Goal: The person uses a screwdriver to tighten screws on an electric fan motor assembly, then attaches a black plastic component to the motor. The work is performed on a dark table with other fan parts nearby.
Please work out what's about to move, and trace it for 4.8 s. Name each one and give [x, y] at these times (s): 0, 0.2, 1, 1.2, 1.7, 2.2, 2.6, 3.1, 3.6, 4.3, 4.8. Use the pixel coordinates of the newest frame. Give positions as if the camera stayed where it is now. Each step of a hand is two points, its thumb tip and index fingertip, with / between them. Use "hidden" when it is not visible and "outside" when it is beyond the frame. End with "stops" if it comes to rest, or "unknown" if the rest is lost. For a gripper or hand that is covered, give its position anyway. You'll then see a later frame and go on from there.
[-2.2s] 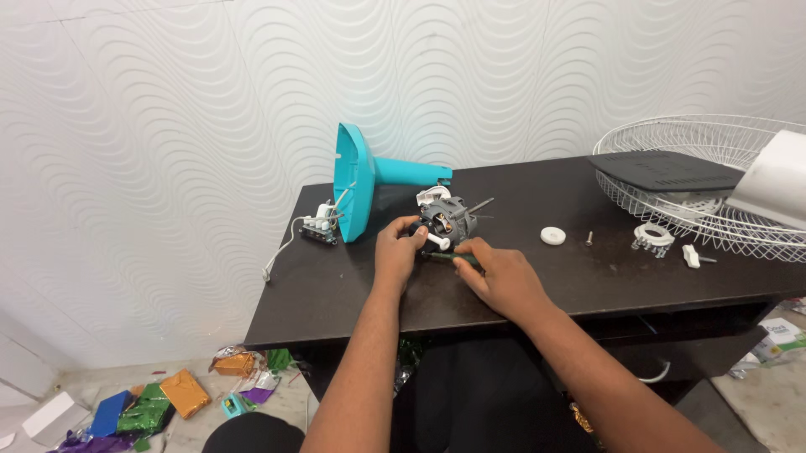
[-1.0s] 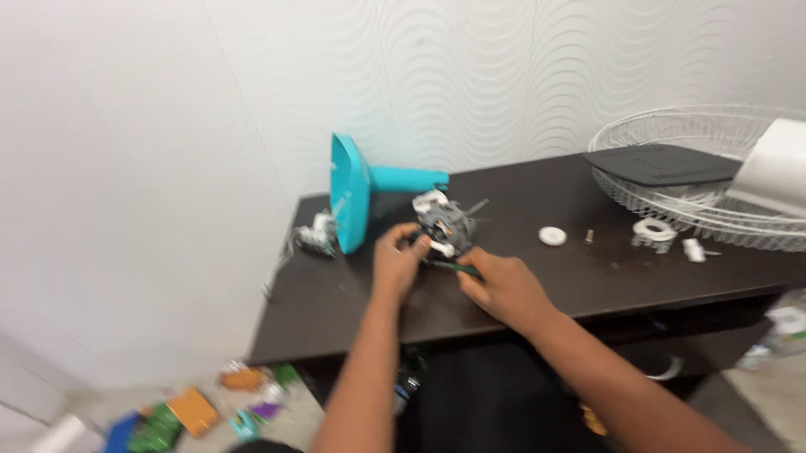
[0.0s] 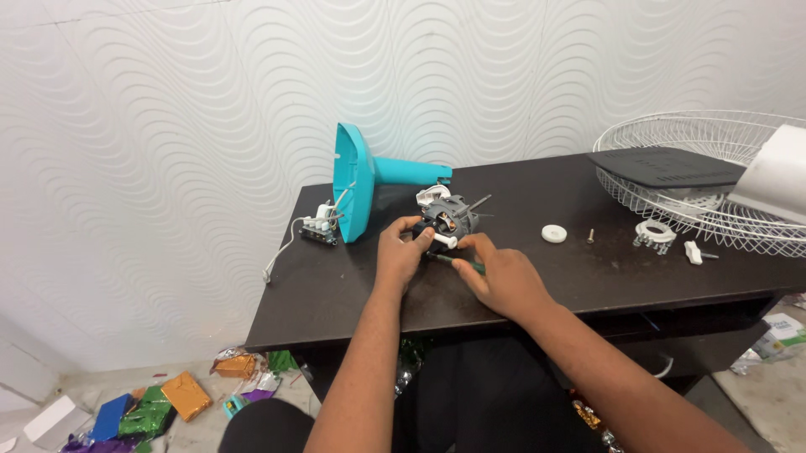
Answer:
green-handled screwdriver: [466, 263] [466, 263] [460, 260] [466, 263] [464, 263] [484, 221] [475, 234] [477, 238] [475, 239] [473, 236] [474, 231]
right hand: [458, 266]/[467, 248] [460, 270]/[467, 256] [456, 266]/[461, 262] [457, 270]/[469, 242] [458, 264]/[465, 266] [472, 221]/[479, 212] [460, 229]/[468, 227] [459, 228]/[466, 240] [458, 232]/[470, 234] [464, 228]/[469, 223] [461, 226]/[469, 224]

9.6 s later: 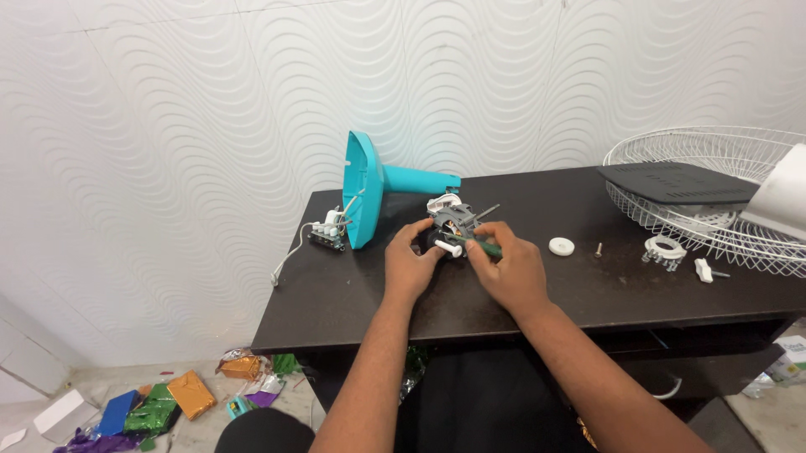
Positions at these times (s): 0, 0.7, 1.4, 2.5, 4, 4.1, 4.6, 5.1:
left hand: [442, 251]/[432, 222] [446, 251]/[431, 222] [443, 250]/[430, 219] [447, 250]/[430, 221] [452, 252]/[432, 219] [456, 255]/[425, 224] [505, 413]/[481, 343] [520, 431]/[496, 350]
right hand: [471, 244]/[480, 232] [487, 232]/[481, 240] [473, 246]/[480, 236] [475, 248]/[485, 241] [466, 246]/[481, 242] stops

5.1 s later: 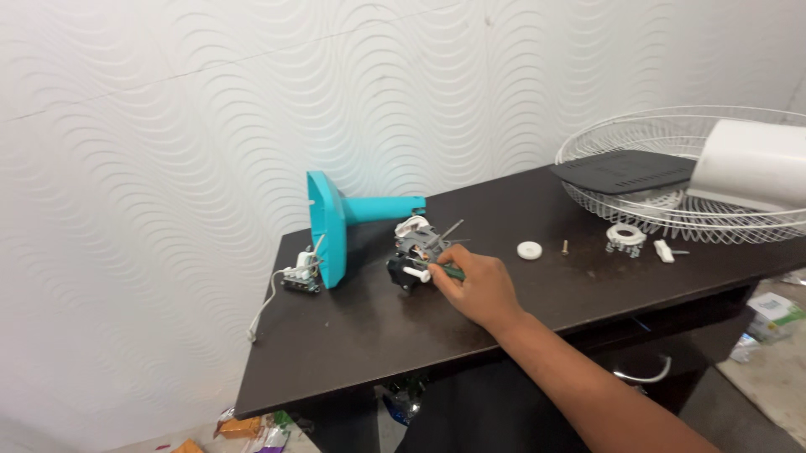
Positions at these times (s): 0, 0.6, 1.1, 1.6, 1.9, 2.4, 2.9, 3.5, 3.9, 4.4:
left hand: [505, 448]/[467, 371] [496, 438]/[456, 357] [418, 280]/[383, 232] [408, 282]/[388, 249] [409, 285]/[390, 251] [409, 286]/[391, 250] [408, 280]/[391, 245] [407, 279]/[388, 246] [409, 282]/[389, 249] [412, 284]/[391, 250]

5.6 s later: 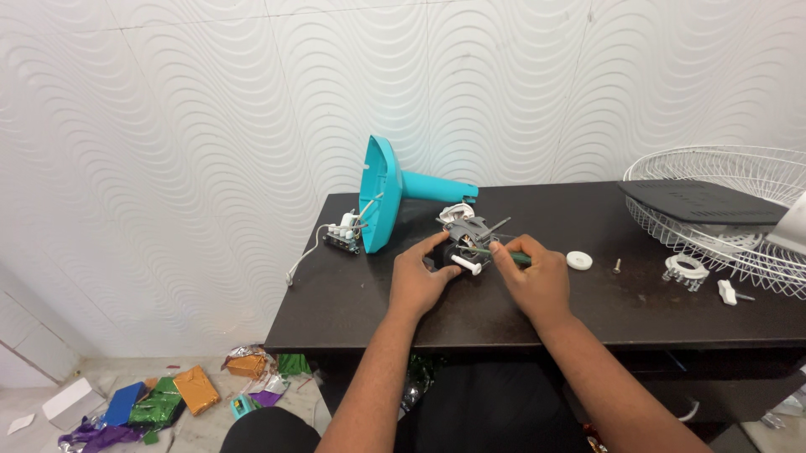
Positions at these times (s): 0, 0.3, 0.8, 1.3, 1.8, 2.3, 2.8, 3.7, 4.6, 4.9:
green-handled screwdriver: [508, 254] [502, 254] [508, 258] [544, 223] [545, 238] [545, 239] [522, 263] stops
left hand: [459, 274]/[446, 232] [460, 272]/[444, 232] [461, 265]/[444, 233] [461, 263]/[461, 248] [458, 262]/[460, 249] [462, 262]/[440, 231] [477, 277]/[465, 245] [462, 268]/[469, 259] [473, 273]/[467, 259] [467, 270]/[468, 261]
right hand: [494, 246]/[506, 257] [495, 259]/[503, 252] [492, 247]/[502, 265] [536, 227]/[534, 218] [529, 247]/[533, 232] [509, 263]/[525, 246] [544, 236]/[539, 232] [515, 237]/[518, 247] [525, 242]/[522, 246] [520, 247]/[518, 258]

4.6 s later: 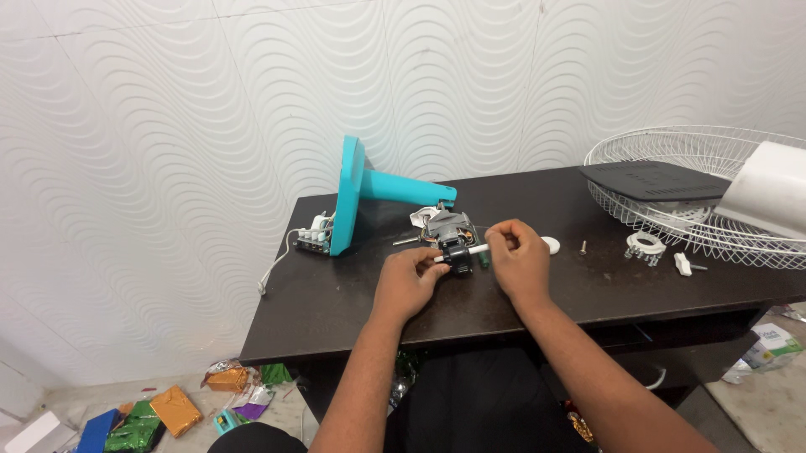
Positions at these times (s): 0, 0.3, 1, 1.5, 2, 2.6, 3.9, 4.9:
grey fan motor assembly: [451, 234] [451, 236] [453, 235] [449, 235] [443, 239] [442, 239] [432, 243] [437, 242]
left hand: [445, 267]/[439, 253] [439, 264]/[439, 255] [444, 266]/[439, 255] [429, 257]/[431, 251] [410, 248]/[409, 239] [438, 259]/[420, 238] [392, 242]/[380, 236] [430, 248]/[409, 229]
right hand: [493, 232]/[490, 236] [489, 238]/[488, 249] [483, 229]/[492, 240] [486, 238]/[483, 247] [454, 269]/[456, 257] [492, 226]/[489, 246] [472, 255]/[479, 253] [462, 282]/[459, 253]

